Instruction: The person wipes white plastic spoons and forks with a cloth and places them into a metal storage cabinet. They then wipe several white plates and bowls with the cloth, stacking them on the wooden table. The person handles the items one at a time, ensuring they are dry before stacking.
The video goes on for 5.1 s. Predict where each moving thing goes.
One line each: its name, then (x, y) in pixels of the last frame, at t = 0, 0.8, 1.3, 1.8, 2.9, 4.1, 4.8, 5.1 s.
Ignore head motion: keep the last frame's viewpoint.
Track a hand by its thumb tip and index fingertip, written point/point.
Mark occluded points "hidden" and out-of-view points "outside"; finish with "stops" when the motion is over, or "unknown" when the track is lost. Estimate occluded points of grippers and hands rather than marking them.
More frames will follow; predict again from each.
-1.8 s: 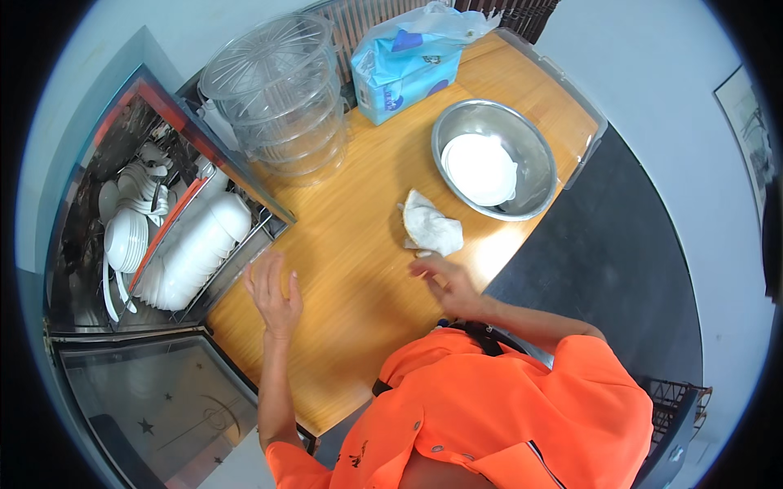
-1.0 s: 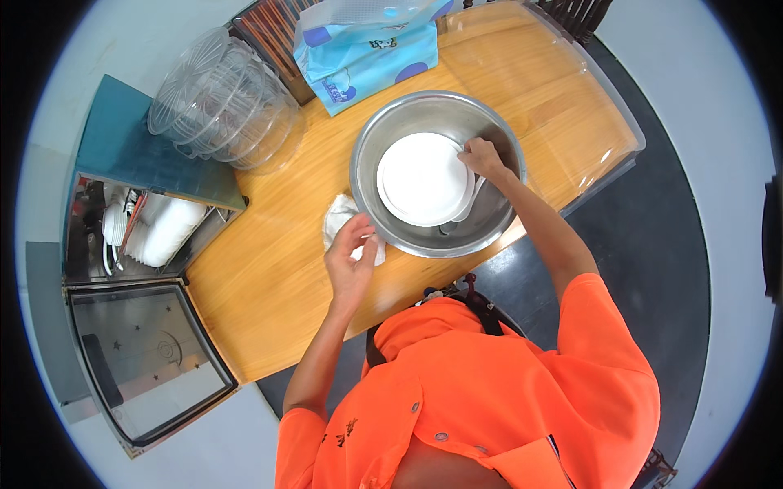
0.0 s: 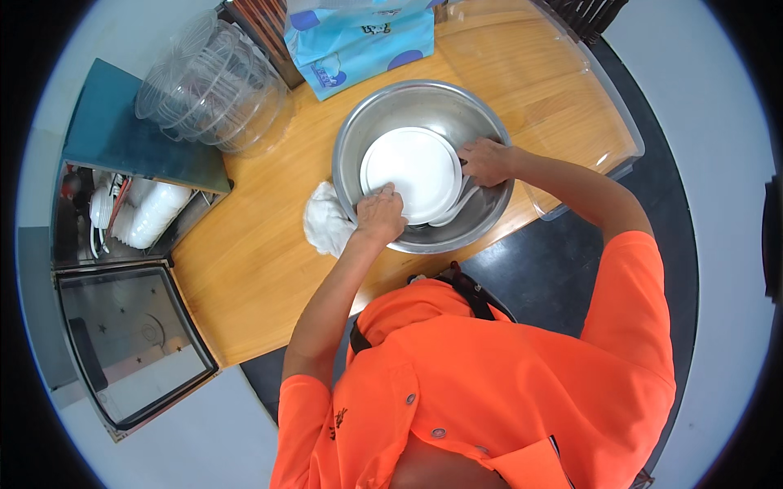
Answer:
white cloth: (325, 220) (325, 220) (325, 220) (325, 220) (263, 255) (292, 229) (270, 255) (267, 239)
white soup spoons: (453, 210) (433, 216) (434, 175) (366, 198) (251, 296) (249, 275) (248, 257) (250, 260)
left hand: (402, 222)/(392, 196) (398, 212)/(391, 174) (390, 193)/(394, 197) (373, 193)/(388, 193) (278, 273)/(280, 266) (274, 268)/(276, 263) (279, 255)/(281, 248) (287, 259)/(290, 258)
right hand: (479, 178)/(474, 171) (463, 212)/(465, 210) (454, 192)/(451, 200) (410, 235)/(396, 212) (281, 253)/(274, 244) (306, 220)/(295, 206) (280, 248)/(276, 237) (285, 236)/(274, 217)

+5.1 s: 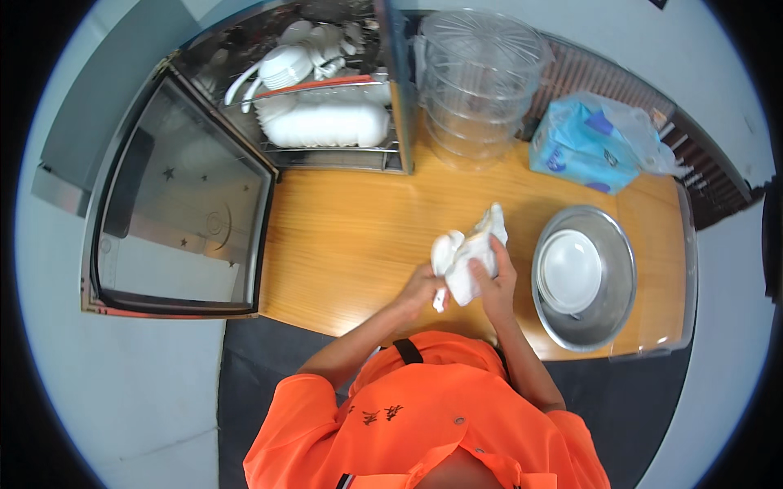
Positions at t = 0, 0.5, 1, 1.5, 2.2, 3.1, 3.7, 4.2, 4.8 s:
white cloth: (473, 258) (486, 265) (497, 288) (503, 290) (501, 290) (487, 312) (580, 378) (584, 369) (572, 375)
white soup spoons: (442, 263) (357, 159) hidden hidden hidden hidden hidden hidden hidden
left hand: (450, 280)/(453, 280) (349, 184)/(349, 163) (325, 41)/(318, 28) (349, 41)/(344, 40) (339, 52)/(339, 32) (467, 200)/(469, 197) (565, 326)/(563, 325) (573, 322)/(572, 320) (586, 336)/(584, 334)
right hand: (477, 263)/(478, 241) (490, 261)/(495, 240) (503, 287)/(510, 271) (506, 290)/(516, 274) (508, 292)/(515, 276) (482, 317)/(482, 294) (591, 375)/(576, 373) (608, 358)/(591, 356) (606, 360)/(587, 345)

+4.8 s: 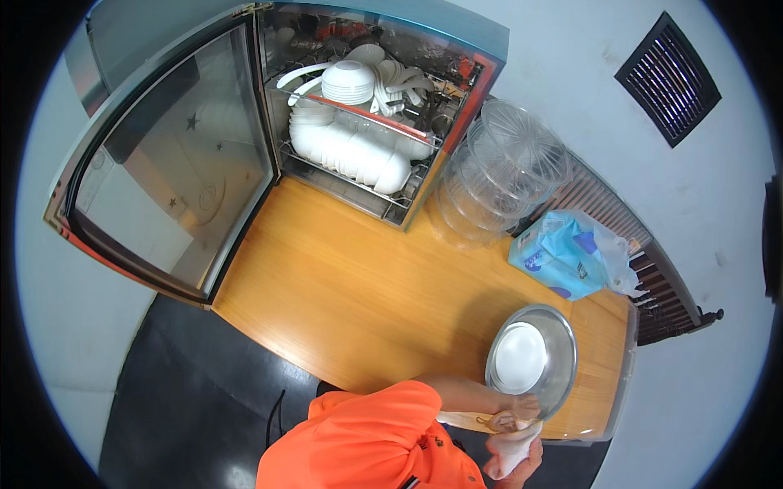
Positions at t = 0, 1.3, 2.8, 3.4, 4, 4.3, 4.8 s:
white cloth: (511, 445) (543, 375) (568, 371) (493, 368) (502, 377) (492, 338) (462, 328)
metal spoon: hidden (535, 356) (528, 355) (503, 331) (457, 320) (444, 381) (439, 347)
left hand: (519, 417)/(517, 415) (525, 357)/(530, 358) (502, 371)/(495, 381) (515, 331)/(513, 333) (498, 288)/(493, 294) (485, 357)/(489, 357) (430, 347)/(430, 360)
right hand: (543, 436)/(527, 423) (568, 376)/(558, 360) (585, 370)/(578, 357) (503, 356)/(495, 353) (509, 377)/(503, 368) (490, 344)/(496, 330) (459, 327)/(475, 312)

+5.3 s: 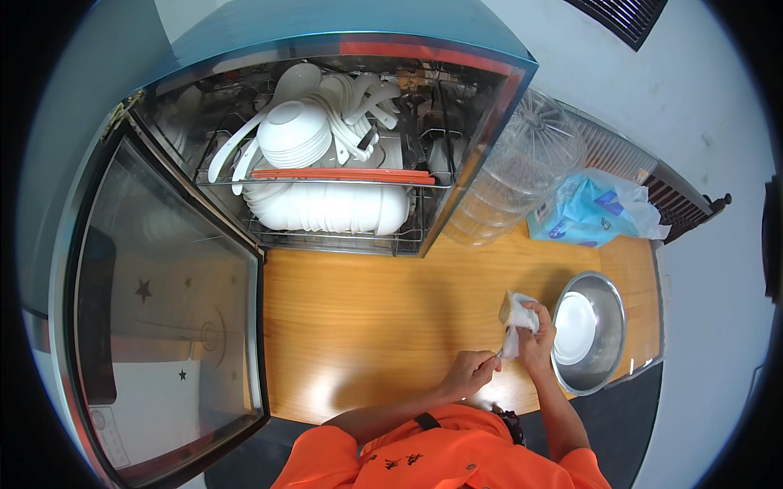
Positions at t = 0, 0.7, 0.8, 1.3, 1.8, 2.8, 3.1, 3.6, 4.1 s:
white cloth: (517, 320) (510, 338) (520, 336) (529, 357) (533, 363) (556, 309) (548, 328) (502, 367) (490, 397)
metal spoon: (499, 352) (500, 367) (508, 385) (520, 405) (522, 410) (521, 354) (519, 346) (498, 347) (498, 337)
left hand: (495, 361)/(496, 370) (501, 370)/(497, 376) (501, 365)/(492, 371) (404, 139)/(391, 135) (411, 143)/(401, 131) (504, 376)/(502, 388) (508, 369)/(510, 384) (498, 342)/(499, 337) (505, 363)/(514, 364)
right hand: (519, 326)/(523, 307) (518, 344)/(516, 331) (529, 343)/(527, 329) (536, 364)/(535, 349) (540, 371)/(538, 356) (571, 311)/(575, 296) (571, 330)/(557, 316) (505, 369)/(496, 363) (510, 390)/(494, 386)

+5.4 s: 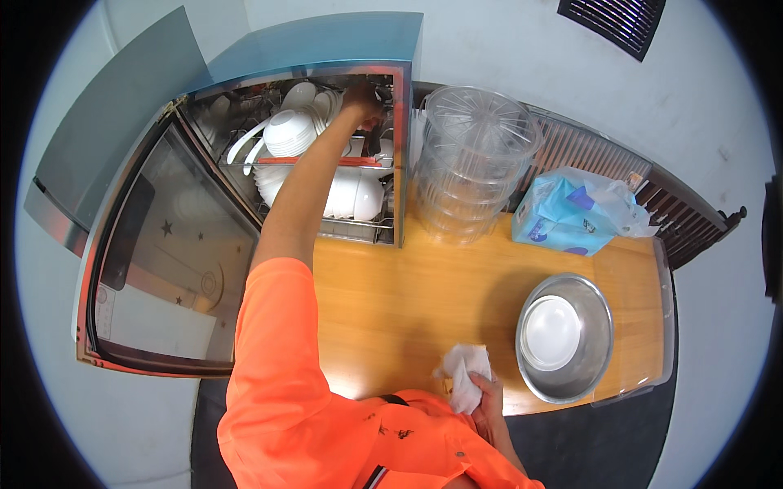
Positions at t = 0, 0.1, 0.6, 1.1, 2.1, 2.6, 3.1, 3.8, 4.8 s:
white cloth: (464, 374) (462, 374) (462, 378) (458, 402) (479, 355) (471, 281) stops
stack of white plates: (551, 333) (551, 333) (551, 333) (551, 333) (551, 333) (551, 333) (541, 335) (590, 306) (642, 326)
left hand: (380, 116)/(377, 113) (381, 116)/(377, 114) (382, 109)/(377, 104) (448, 264)/(453, 258) (476, 295)/(477, 283) (544, 354)/(526, 338) (526, 342)/(514, 341) (571, 310)/(561, 290) (607, 320)/(613, 299)
right hand: (473, 374)/(468, 361) (469, 374)/(465, 361) (471, 378)/(466, 363) (488, 404)/(474, 389) (517, 354)/(509, 334) (572, 322)/(584, 317) (557, 336)/(565, 331) (600, 319)/(609, 311) (647, 329)/(661, 319)

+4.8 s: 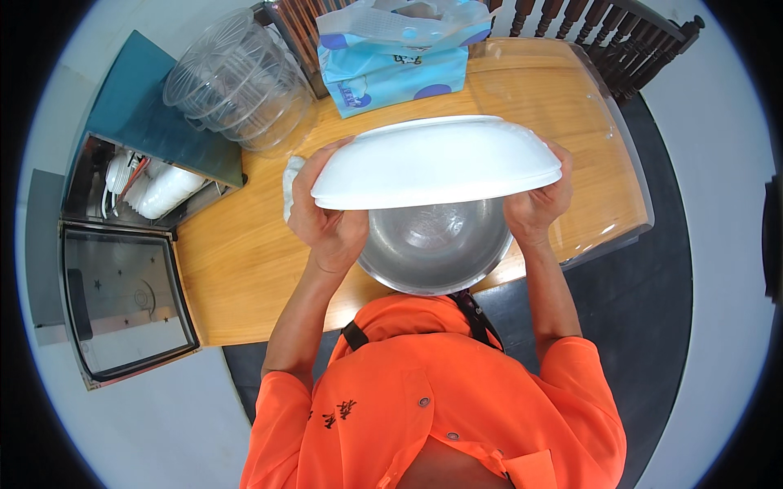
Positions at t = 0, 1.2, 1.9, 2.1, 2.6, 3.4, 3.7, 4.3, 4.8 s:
white cloth: (292, 181) (292, 181) (292, 181) (292, 181) (292, 181) (297, 186) (298, 248) (254, 262) (243, 235)
stack of white plates: (436, 163) (430, 176) (310, 239) (290, 267) (315, 268) (298, 271) stops
white shallow plate: hidden hidden hidden (300, 267) (325, 269) (313, 262) (312, 269) (298, 261) (281, 270)
left hand: (366, 177)/(329, 148) (367, 193)/(333, 165) (296, 260)/(285, 239) (280, 281)/(274, 262) (304, 273)/(296, 257) (287, 273)/(280, 274) (284, 259)/(286, 254) (254, 251)/(264, 246) (240, 247)/(249, 241)
right hand: (503, 161)/(530, 137) (500, 171)/(528, 146) (359, 242)/(376, 215) (328, 269)/(344, 247) (347, 275)/(362, 267) (306, 194)/(309, 181) (317, 267)/(315, 254) (273, 276)/(265, 268) (266, 251)/(257, 240)

